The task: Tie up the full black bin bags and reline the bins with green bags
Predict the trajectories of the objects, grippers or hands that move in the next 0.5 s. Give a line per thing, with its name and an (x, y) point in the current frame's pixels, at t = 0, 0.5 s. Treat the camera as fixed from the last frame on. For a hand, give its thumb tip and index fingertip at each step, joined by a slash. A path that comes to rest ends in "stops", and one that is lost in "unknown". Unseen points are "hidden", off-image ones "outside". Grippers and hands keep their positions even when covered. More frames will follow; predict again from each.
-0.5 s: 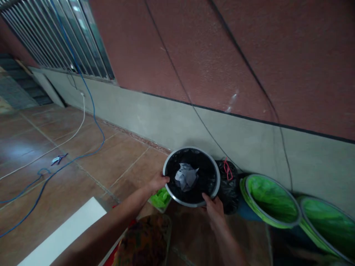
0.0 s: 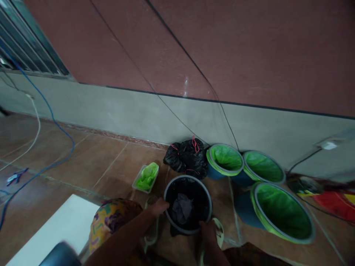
right hand: (200, 221)/(198, 220) (212, 215)/(220, 213)

